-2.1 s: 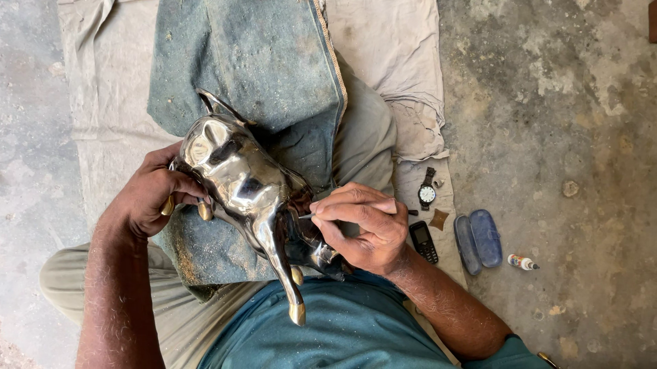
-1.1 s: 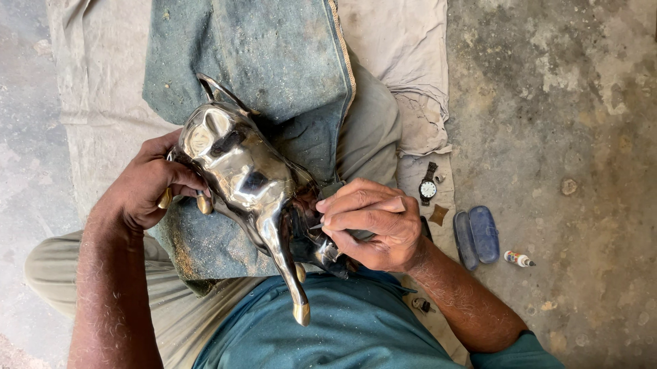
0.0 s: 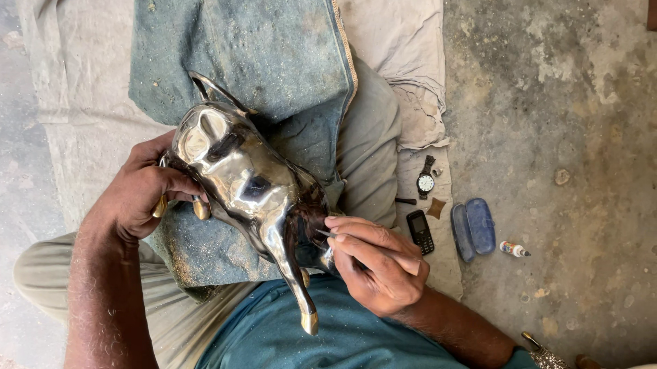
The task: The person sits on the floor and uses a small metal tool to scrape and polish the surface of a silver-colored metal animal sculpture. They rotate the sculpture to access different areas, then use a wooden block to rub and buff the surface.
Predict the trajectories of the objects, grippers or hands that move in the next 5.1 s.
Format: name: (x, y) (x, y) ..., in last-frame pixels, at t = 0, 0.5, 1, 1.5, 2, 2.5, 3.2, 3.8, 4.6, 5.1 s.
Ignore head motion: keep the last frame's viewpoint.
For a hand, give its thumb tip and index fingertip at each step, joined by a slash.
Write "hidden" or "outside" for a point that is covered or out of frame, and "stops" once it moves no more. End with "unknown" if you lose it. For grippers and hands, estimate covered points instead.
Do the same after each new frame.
silver metal bull sculpture: (244, 174) (248, 175) (247, 174) (243, 185) (224, 232) (235, 233) (243, 232) (247, 232) (247, 226) (243, 213)
small metal scraping tool: (368, 249) (369, 248) (370, 246) (348, 210) (378, 154) (344, 242) (341, 233) (341, 239) (358, 241) (346, 240)
left hand: (199, 192)/(209, 137) (201, 194)/(213, 140) (200, 194)/(212, 141) (184, 195)/(200, 138) (181, 277)/(153, 237) (194, 276)/(174, 242) (200, 273)/(184, 241) (201, 272)/(183, 236) (191, 264)/(179, 222) (182, 243)/(176, 198)
right hand: (332, 241)/(340, 235) (333, 242)/(340, 235) (332, 242)/(340, 238) (343, 217)/(350, 208) (380, 155)/(384, 146) (310, 251)/(314, 242) (301, 242)/(304, 231) (303, 250)/(306, 239) (319, 253)/(326, 241) (313, 251)/(316, 242)

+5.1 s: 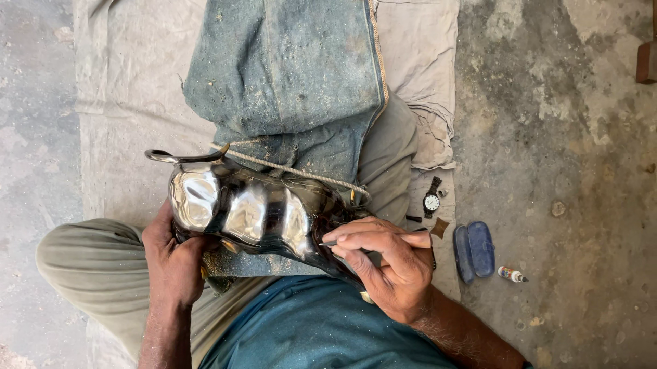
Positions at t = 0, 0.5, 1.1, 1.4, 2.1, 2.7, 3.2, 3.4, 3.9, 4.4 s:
small metal scraping tool: (374, 241) (372, 236) (373, 237) (376, 241) (385, 253) (363, 233) (369, 226) (370, 226) (369, 230) (373, 236)
left hand: (206, 237)/(205, 194) (209, 238)/(203, 189) (206, 236)/(201, 190) (206, 236)/(204, 192) (209, 231)/(209, 189) (205, 233)/(199, 192) (205, 227)/(204, 190) (208, 229)/(205, 183) (212, 229)/(207, 185) (217, 227)/(211, 183)
right hand: (341, 250)/(347, 240) (336, 242)/(342, 236) (338, 248)/(342, 239) (339, 254)/(345, 246) (354, 264)/(358, 261) (328, 238)/(340, 227) (339, 229)/(345, 216) (342, 229)/(346, 214) (343, 230)/(343, 216) (341, 237)/(344, 228)

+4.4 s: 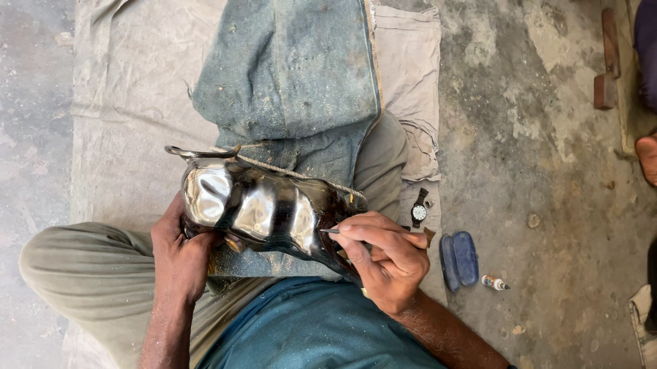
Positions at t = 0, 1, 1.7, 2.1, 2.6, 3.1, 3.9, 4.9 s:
silver metal bull sculpture: (273, 212) (279, 214) (274, 213) (257, 171) (257, 168) (259, 168) (258, 168) (263, 164)
small metal scraping tool: (373, 235) (372, 237) (386, 258) (382, 198) (348, 173) (347, 176) (353, 182) (351, 196)
left hand: (216, 231)/(212, 188) (220, 232)/(218, 192) (215, 231)/(216, 189) (204, 170)/(229, 128) (209, 166)/(233, 127) (206, 166)/(232, 127) (205, 167)/(231, 130) (208, 163)/(234, 128)
right hand: (341, 237)/(346, 227) (338, 242)/(342, 233) (355, 267)/(360, 260) (344, 209)/(356, 201) (318, 192)/(319, 181) (318, 196)/(317, 185) (319, 203)/(323, 190) (316, 209)/(317, 195)

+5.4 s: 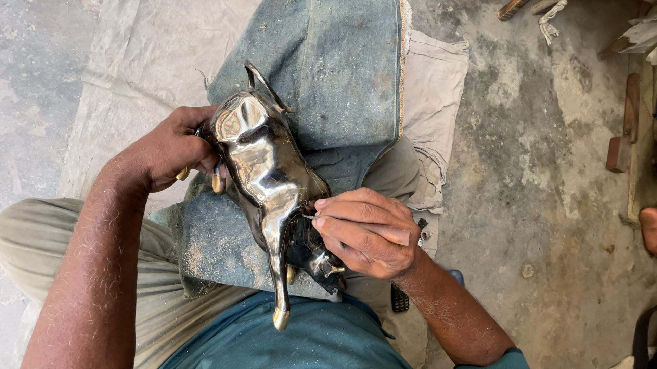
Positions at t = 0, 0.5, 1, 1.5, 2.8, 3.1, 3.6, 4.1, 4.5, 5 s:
silver metal bull sculpture: (267, 170) (269, 170) (275, 178) (292, 175) (286, 181) (284, 180) (282, 198) (282, 187) (318, 181) (329, 196)
small metal scraping tool: (356, 227) (377, 235) (375, 259) (391, 272) (392, 279) (388, 295) (398, 287) (452, 133) (442, 51) (422, 235)
left hand: (211, 163)/(246, 125) (208, 162)/(240, 131) (197, 165)/(230, 135) (221, 157)/(232, 140) (217, 156)/(230, 137) (208, 161)/(228, 122) (199, 188)/(223, 133) (258, 246)/(231, 213) (282, 287)/(261, 265) (290, 278)/(266, 219)
right hand: (318, 228)/(323, 220) (342, 240)/(354, 232) (338, 266)/(345, 254) (346, 275)/(352, 265) (351, 282)/(365, 274) (342, 288)/(357, 289) (357, 289)/(367, 287) (463, 120)/(472, 111) (413, 53)/(421, 45) (388, 232)/(398, 230)

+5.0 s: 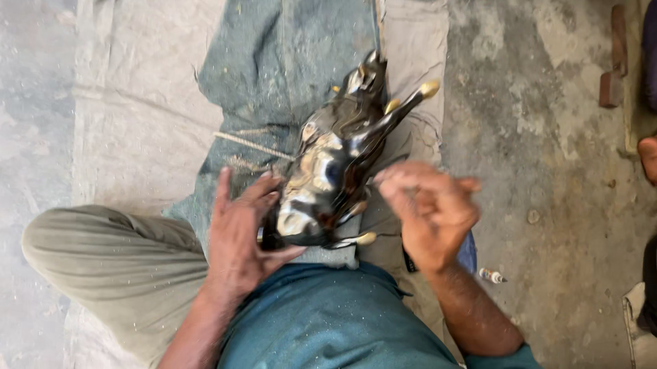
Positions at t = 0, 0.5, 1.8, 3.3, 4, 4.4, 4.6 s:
silver metal bull sculpture: (328, 164) (335, 156) (345, 155) (318, 151) stops
small metal scraping tool: (421, 181) (400, 228) (398, 223) (353, 231) (354, 235) (353, 230) (354, 227)
left hand: (306, 247)/(274, 194) (322, 244)/(288, 195) (331, 247)/(294, 203) (276, 239)/(256, 180) (278, 236)/(259, 181) stops
right hand: (389, 185)/(398, 180) (366, 221)/(373, 213) (363, 218)/(372, 212) (322, 229)/(327, 225) (322, 231)/(325, 228) (324, 240)/(322, 233) (328, 241)/(322, 235)

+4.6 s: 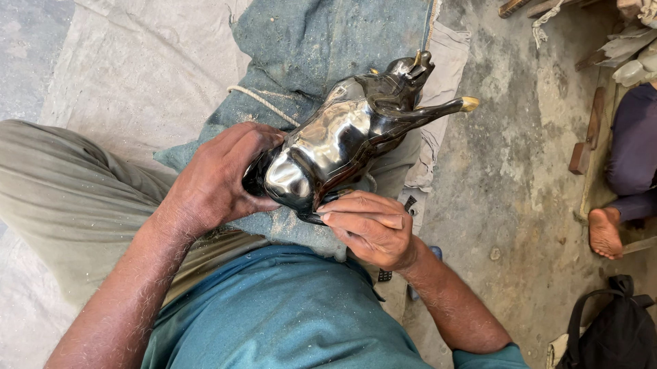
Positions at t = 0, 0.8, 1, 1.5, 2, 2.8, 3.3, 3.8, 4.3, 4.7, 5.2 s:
small metal scraping tool: (359, 216) (358, 204) (361, 205) (374, 210) (375, 209) (370, 210) (368, 215) (366, 225) (366, 231) (349, 212) (350, 218)
left hand: (281, 209)/(277, 143) (283, 211)/(281, 142) (285, 208)/(278, 144) (281, 213)/(274, 151) (283, 220)/(278, 157) (285, 223)/(279, 158) (285, 220)/(280, 156) (288, 215)/(284, 152) (289, 217)/(284, 156) (269, 196)/(273, 128) (275, 195)/(280, 126)
right hand: (328, 225)/(327, 216) (336, 227)/(330, 220) (341, 233)/(336, 225) (337, 205)/(352, 195) (343, 196)/(354, 187) (341, 198)/(350, 189) (335, 207)/(346, 200) (331, 216)/(342, 214) (333, 225)/(340, 218) (316, 211)/(318, 204) (317, 212)/(317, 204)

